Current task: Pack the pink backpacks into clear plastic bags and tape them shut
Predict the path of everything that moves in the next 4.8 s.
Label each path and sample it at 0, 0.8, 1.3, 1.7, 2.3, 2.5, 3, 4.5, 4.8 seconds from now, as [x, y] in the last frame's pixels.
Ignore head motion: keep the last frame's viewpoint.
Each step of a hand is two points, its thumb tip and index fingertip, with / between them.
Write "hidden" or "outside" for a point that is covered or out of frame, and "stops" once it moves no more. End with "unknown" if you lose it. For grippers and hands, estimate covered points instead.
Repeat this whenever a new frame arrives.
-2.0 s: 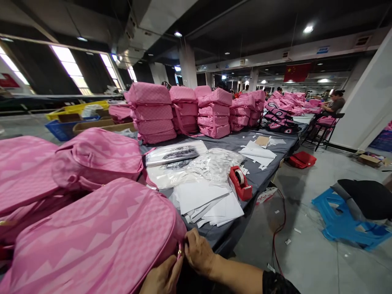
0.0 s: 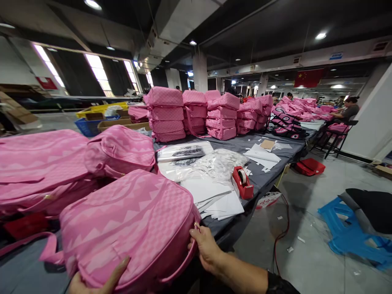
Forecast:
pink backpack: [130, 229] [119, 251] [112, 237] [110, 234] stops
white wrapping paper: hidden hidden [222, 202] [223, 201] [216, 265] [204, 267] [229, 268] [179, 265] [174, 287]
black barcode hang tag: hidden hidden outside outside outside outside [183, 289] hidden [175, 289]
right hand: [191, 228]/[194, 231] outside [216, 206]/[219, 201] [217, 198]/[218, 198] [209, 276]/[212, 256] [200, 249]/[208, 249] [217, 251]/[220, 256] [160, 250]/[162, 247] [148, 273]/[154, 272]

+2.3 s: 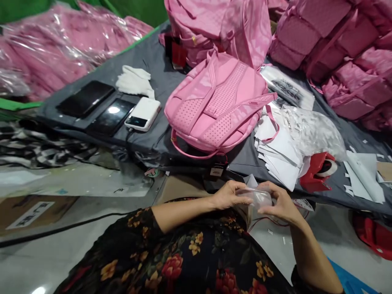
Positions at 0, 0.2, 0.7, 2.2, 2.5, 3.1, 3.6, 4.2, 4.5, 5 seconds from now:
white wrapping paper: [256, 201] [248, 191] [253, 208] [236, 171] [226, 177] [224, 167] [219, 162] [225, 168] [229, 174] [237, 175]
black barcode hang tag: [217, 170] [217, 170] [223, 181] hidden [223, 177] hidden hidden hidden [226, 177] hidden
left hand: [256, 202]/[250, 200] [237, 187]/[236, 183] [229, 165]/[226, 162] unknown
right hand: [253, 203]/[256, 192] [257, 181]/[255, 184] [255, 191]/[252, 195] [234, 149]/[233, 148] [221, 153]/[223, 156] [222, 162]/[221, 159] [223, 160]/[221, 158] [224, 154]/[226, 160] [228, 154]/[230, 157] [331, 185]/[328, 190]

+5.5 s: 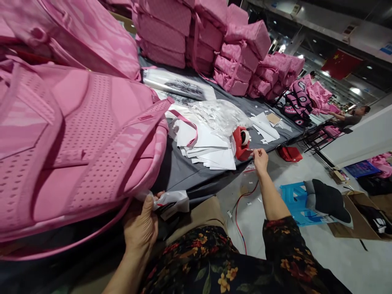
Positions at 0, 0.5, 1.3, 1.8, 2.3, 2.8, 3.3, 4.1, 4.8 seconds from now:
pink backpack: [77, 147] [77, 147] [77, 147] [77, 147] [77, 147] [125, 175] [141, 189] [127, 189] [127, 185]
white wrapping paper: [171, 200] [173, 203] [170, 200] [171, 206] [201, 203] stops
left hand: [152, 194]/[150, 194] [154, 190]/[154, 190] [143, 194]/[145, 188] [145, 193]/[145, 191] [83, 224]/[104, 223] outside outside outside [160, 114]/[161, 116]
right hand: [252, 148]/[253, 152] [154, 198]/[168, 195] [153, 188]/[155, 192] [151, 192]/[152, 195] [118, 196]/[108, 183] [155, 244]/[147, 229] [70, 137]/[56, 135] unknown

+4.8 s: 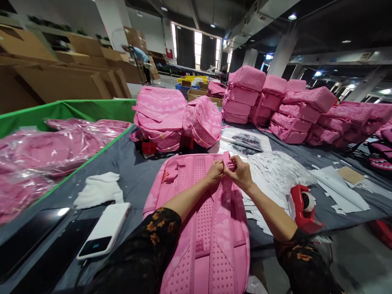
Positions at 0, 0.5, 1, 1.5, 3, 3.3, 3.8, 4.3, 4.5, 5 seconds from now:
pink backpack: [201, 225] [201, 224] [196, 222] [199, 220] [199, 222] [197, 218] [194, 197] [194, 190] [200, 194] [199, 194]
left hand: [232, 170]/[232, 170] [229, 162]/[228, 163] unknown
right hand: [225, 165]/[228, 162] [232, 153]/[237, 153] [211, 155]/[215, 153] [209, 165]/[209, 155] [217, 163]/[214, 156] [214, 163]/[213, 155] [190, 213]/[189, 202] [197, 195]/[193, 197] [195, 255]/[193, 254] [196, 244]/[195, 242]

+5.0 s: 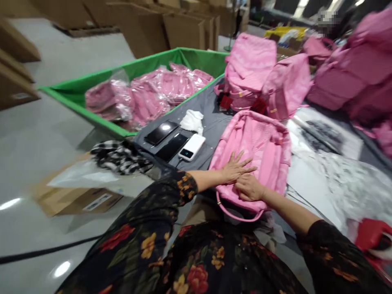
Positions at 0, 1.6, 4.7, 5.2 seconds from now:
pink backpack: [252, 162] [241, 177] [242, 194] [242, 194]
clear plastic bag: hidden [317, 137] [251, 155] [242, 199]
left hand: [245, 180]/[256, 170] [256, 170]/[258, 153] [205, 152]/[209, 151] unknown
right hand: [237, 195]/[235, 192] [333, 131]/[329, 135] [296, 198]/[292, 186] [285, 273]/[279, 261]

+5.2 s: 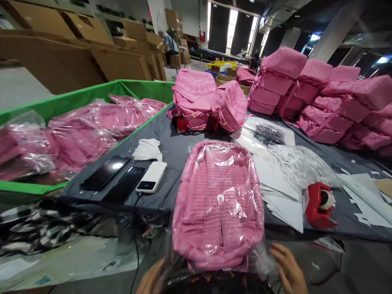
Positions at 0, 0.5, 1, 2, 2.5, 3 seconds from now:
pink backpack: [219, 204] [216, 191] [216, 161] stops
white wrapping paper: [264, 255] [264, 255] [264, 255] [244, 247] [247, 243] [239, 213]
black barcode hang tag: hidden hidden [233, 227] [234, 238] [240, 237] [241, 252]
clear plastic bag: [219, 208] [216, 198] [212, 178] stops
right hand: [272, 258]/[266, 251] [251, 228]/[258, 238] [263, 211]/[262, 212] [246, 239]/[239, 232] [248, 235]/[241, 236] [247, 252]/[246, 247]

